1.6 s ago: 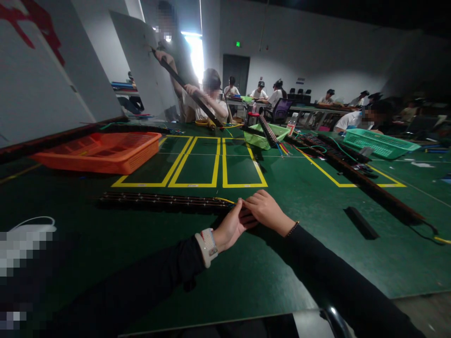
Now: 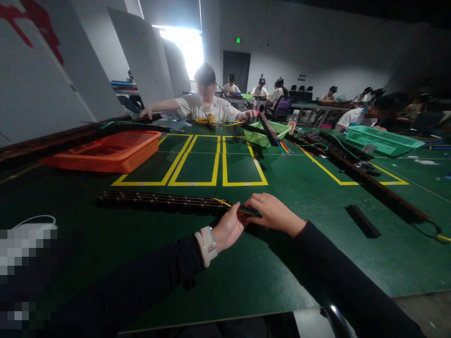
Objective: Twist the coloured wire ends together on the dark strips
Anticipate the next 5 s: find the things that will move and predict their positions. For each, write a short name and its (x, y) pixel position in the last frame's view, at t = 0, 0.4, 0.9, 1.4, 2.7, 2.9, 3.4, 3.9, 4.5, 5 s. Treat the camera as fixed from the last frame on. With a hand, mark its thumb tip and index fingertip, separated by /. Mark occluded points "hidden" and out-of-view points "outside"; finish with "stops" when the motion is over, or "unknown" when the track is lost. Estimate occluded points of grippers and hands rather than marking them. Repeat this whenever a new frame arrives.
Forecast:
left hand: (241, 204)/(246, 205) (242, 204)/(247, 205) (242, 204)/(245, 206) (242, 204)/(247, 207) (244, 204)/(253, 206) (243, 203)/(252, 204) (242, 199)/(253, 207) (244, 203)/(252, 212) (245, 201)/(255, 209) (266, 219)/(264, 245)
right hand: (247, 220)/(246, 208) (251, 213)/(246, 210) (249, 219)/(241, 218) (246, 226)/(248, 220) (255, 201)/(252, 202) (251, 219)/(257, 214) (257, 201)/(253, 200) (254, 207)/(254, 209) (256, 211)/(246, 207) (254, 216)/(246, 217)

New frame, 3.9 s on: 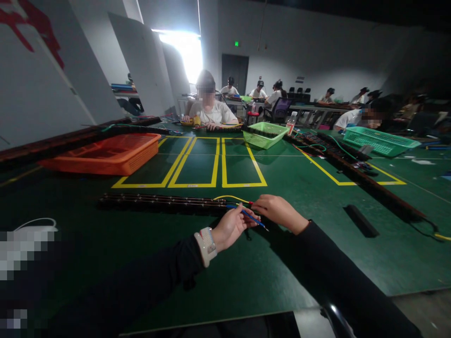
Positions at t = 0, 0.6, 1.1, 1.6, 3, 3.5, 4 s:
dark strip with short coloured wire ends: (173, 203) (173, 203) (170, 204) (165, 204) (306, 103) (265, 130) (259, 133)
left hand: (244, 204)/(251, 212) (244, 202)/(254, 210) (265, 219)/(263, 244) (271, 233)/(262, 255) (268, 233)/(266, 250) (267, 231)/(265, 249) (265, 231)/(263, 247)
right hand: (254, 207)/(253, 209) (256, 212)/(245, 208) (253, 216)/(245, 217) (219, 216)/(218, 196) (316, 105)/(334, 94) (275, 134)/(283, 128) (264, 143)/(267, 136)

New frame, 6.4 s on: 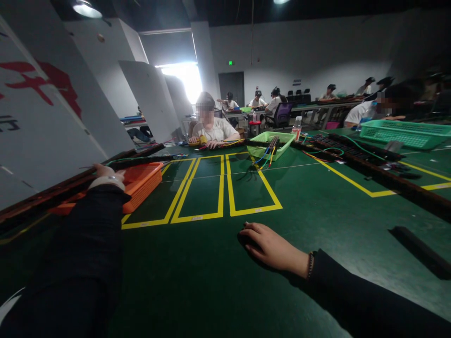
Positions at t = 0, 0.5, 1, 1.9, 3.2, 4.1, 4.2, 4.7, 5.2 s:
dark strip with long green wire and white cable tie: hidden (133, 157) (145, 198) (171, 249) (167, 259) (157, 263) (157, 263) (157, 259) (155, 260)
right hand: (249, 249)/(240, 235) (250, 249)/(241, 236) (258, 232)/(253, 214) (253, 245)/(250, 240) (259, 249)/(252, 251) (253, 252)/(259, 247) (255, 258)/(264, 256) (261, 254)/(257, 254) (263, 259)/(248, 247)

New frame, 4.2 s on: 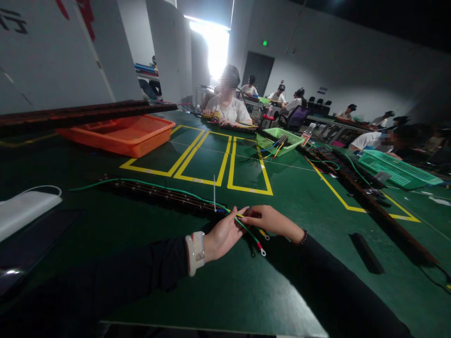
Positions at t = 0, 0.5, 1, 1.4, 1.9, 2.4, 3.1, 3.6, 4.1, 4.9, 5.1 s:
left hand: (239, 207)/(251, 207) (238, 207)/(249, 208) (239, 210)/(242, 214) (241, 210)/(242, 216) (241, 209)/(244, 220) (236, 206)/(244, 217) (237, 208)/(244, 215) (238, 207)/(244, 215) (242, 209)/(248, 213) stops
right hand: (242, 219)/(248, 222) (246, 220)/(242, 220) (247, 223)/(238, 212) (250, 225)/(243, 219) (242, 245)/(241, 247) (259, 199)/(256, 199) (246, 222)/(253, 220) (249, 222)/(252, 222) (257, 212)/(250, 206) (254, 214)/(251, 215) (252, 218)/(258, 220)

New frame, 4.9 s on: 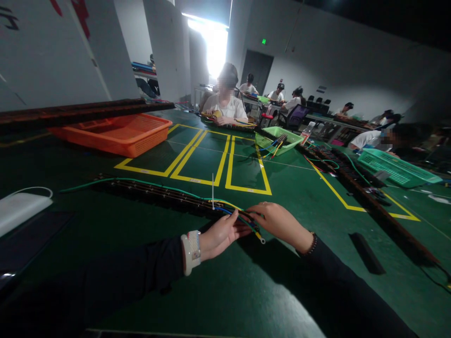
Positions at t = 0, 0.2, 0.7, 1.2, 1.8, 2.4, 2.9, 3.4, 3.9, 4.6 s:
left hand: (240, 211)/(245, 215) (240, 211)/(247, 214) (239, 210)/(247, 216) (236, 207)/(244, 220) (236, 207)/(247, 215) (238, 210)/(247, 225) (240, 213)/(248, 225) (239, 213)/(247, 226) (238, 207)/(251, 223) (235, 207)/(242, 208)
right hand: (252, 214)/(249, 215) (250, 219)/(257, 220) (257, 217)/(258, 218) (253, 214)/(254, 216) (250, 224)/(238, 216) (247, 219)/(243, 222) (239, 207)/(234, 198) (235, 210)/(235, 209) (237, 212)/(240, 214) (237, 218)/(232, 208)

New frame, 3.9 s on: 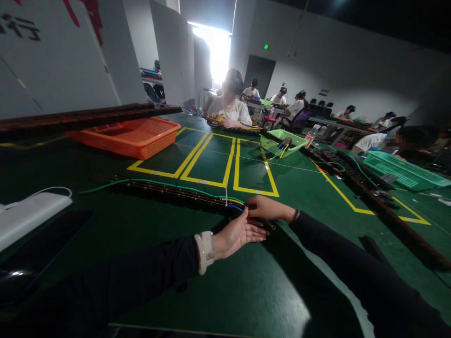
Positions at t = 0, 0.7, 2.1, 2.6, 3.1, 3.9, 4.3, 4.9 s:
left hand: (248, 208)/(261, 224) (245, 207)/(252, 209) (248, 209)/(254, 220) (249, 213)/(254, 216) (250, 214)/(255, 217) (250, 209)/(255, 219) (249, 213)/(254, 215) (250, 212)/(254, 218)
right hand: (247, 213)/(249, 215) (246, 218)/(241, 210) (258, 231)/(254, 229) (261, 211)/(258, 212) (256, 221)/(263, 220) (266, 223)/(261, 220) (260, 217)/(253, 216) (263, 232)/(262, 229)

